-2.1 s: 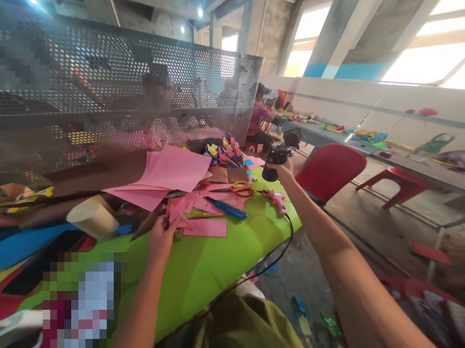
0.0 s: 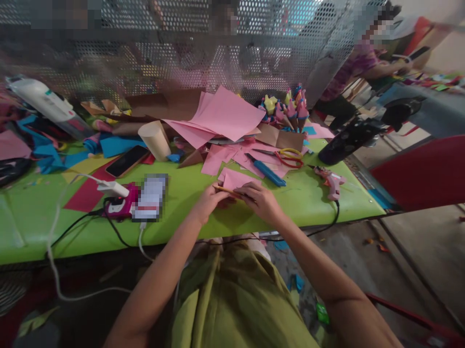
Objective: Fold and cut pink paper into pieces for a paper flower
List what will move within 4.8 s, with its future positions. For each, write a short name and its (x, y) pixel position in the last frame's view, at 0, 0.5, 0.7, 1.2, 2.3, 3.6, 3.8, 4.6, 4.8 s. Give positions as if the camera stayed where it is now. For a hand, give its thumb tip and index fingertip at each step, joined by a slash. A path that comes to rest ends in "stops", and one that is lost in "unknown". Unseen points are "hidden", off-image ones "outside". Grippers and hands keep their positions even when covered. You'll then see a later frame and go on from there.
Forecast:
small pink paper piece: (228, 187) (228, 191) stops
thin wooden stick: (230, 192) (232, 198) (232, 200) (235, 202) hidden (226, 202) (226, 202) (232, 203) (233, 203)
left hand: (233, 191)/(229, 188) (232, 191)/(227, 194) (230, 197)/(225, 195) (226, 203)/(233, 200) (226, 203)/(230, 200) (207, 176)/(210, 177) (202, 185)/(207, 180) (222, 204)/(227, 200) (222, 203)/(231, 198)
right hand: (242, 194)/(232, 193) (239, 203)/(234, 198) (239, 203)/(233, 201) (242, 207)/(235, 203) (242, 201)/(242, 203) (240, 202)/(235, 201) stops

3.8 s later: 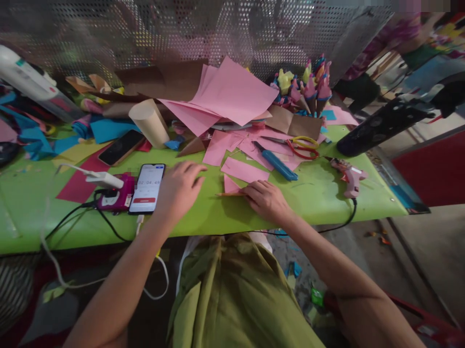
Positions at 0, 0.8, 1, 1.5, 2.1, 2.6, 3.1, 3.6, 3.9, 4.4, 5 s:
thin wooden stick: (229, 195) (235, 196) (236, 197) (240, 197) (236, 197) hidden hidden hidden hidden hidden hidden
left hand: (202, 177)/(207, 171) (224, 197)/(230, 193) (225, 197)/(234, 192) (226, 198)/(233, 193) (227, 198)/(228, 197) (227, 193)/(227, 195) (228, 193)/(231, 191) (228, 193)/(231, 192) (229, 192)/(231, 193) (232, 190)/(231, 190) (227, 189)/(233, 185)

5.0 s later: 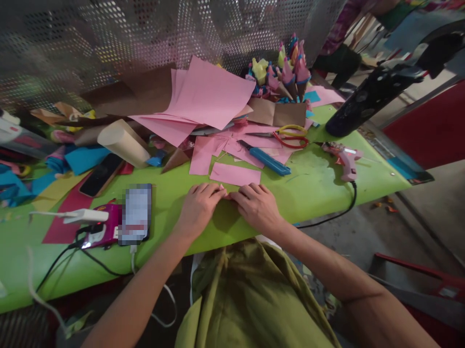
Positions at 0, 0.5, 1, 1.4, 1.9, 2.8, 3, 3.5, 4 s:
small pink paper piece: (227, 195) (227, 192) (227, 190) (229, 189) (228, 195) (232, 197) (219, 181) (216, 181) (222, 179)
thin wooden stick: hidden hidden hidden (234, 190) (234, 193) (231, 173) (231, 169) hidden hidden
left hand: (220, 198)/(226, 193) (218, 194)/(228, 187) (221, 193)/(229, 183) (225, 192)/(228, 186) (229, 200)/(224, 206) (230, 197)/(224, 198) (222, 184)/(220, 190) (223, 179)/(224, 187) (225, 183)/(223, 187)
right hand: (233, 200)/(232, 199) (233, 196)/(232, 198) (233, 192)/(233, 193) (232, 191)/(234, 193) (237, 194)/(231, 189) (234, 197)/(237, 201) (239, 173)/(227, 161) (222, 174)/(226, 172) (227, 175)/(225, 175)

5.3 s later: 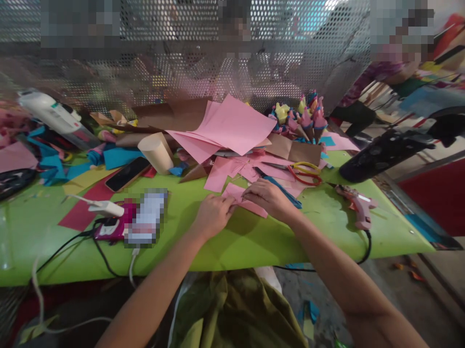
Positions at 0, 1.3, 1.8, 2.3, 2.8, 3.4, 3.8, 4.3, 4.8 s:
small pink paper piece: (236, 200) (238, 198) (227, 189) (237, 194) (241, 195) (235, 192) stops
left hand: (235, 205)/(234, 205) (240, 205)/(238, 194) (227, 194)/(224, 187) (236, 204)/(234, 178) (246, 203)/(247, 191) (233, 189)/(238, 186) (231, 188)/(236, 193) stops
right hand: (242, 195)/(243, 201) (248, 188)/(242, 193) (259, 176)/(255, 173) (248, 188)/(251, 187) (247, 190)/(248, 182) (236, 201)/(242, 201) (240, 198)/(241, 201) (243, 193)/(243, 192) (238, 199)/(242, 196)

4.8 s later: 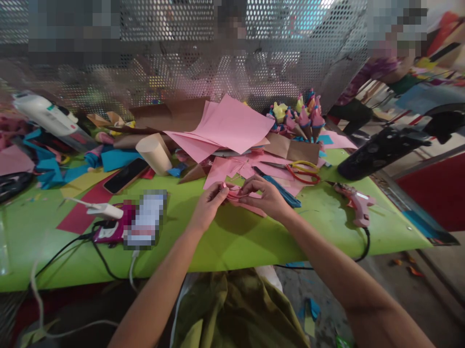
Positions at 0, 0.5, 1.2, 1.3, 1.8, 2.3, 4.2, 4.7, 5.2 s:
small pink paper piece: (232, 193) (232, 193) (230, 190) (231, 190) (232, 193) (220, 198) stops
beige paper cup: (155, 154) (155, 154) (155, 154) (155, 154) (155, 154) (155, 154) (155, 154) (155, 154) (143, 143)
left hand: (230, 188)/(233, 190) (228, 187)/(230, 187) (228, 186)/(230, 187) (230, 187)/(231, 188) (231, 188)/(233, 189) (199, 181)/(196, 167) unknown
right hand: (237, 200)/(241, 196) (235, 202)/(237, 201) (235, 199)/(233, 196) (235, 200)/(233, 195) (235, 201)/(239, 202) (246, 186)/(244, 182) (256, 181)/(254, 175) (252, 184)/(247, 179) (248, 185)/(243, 181)

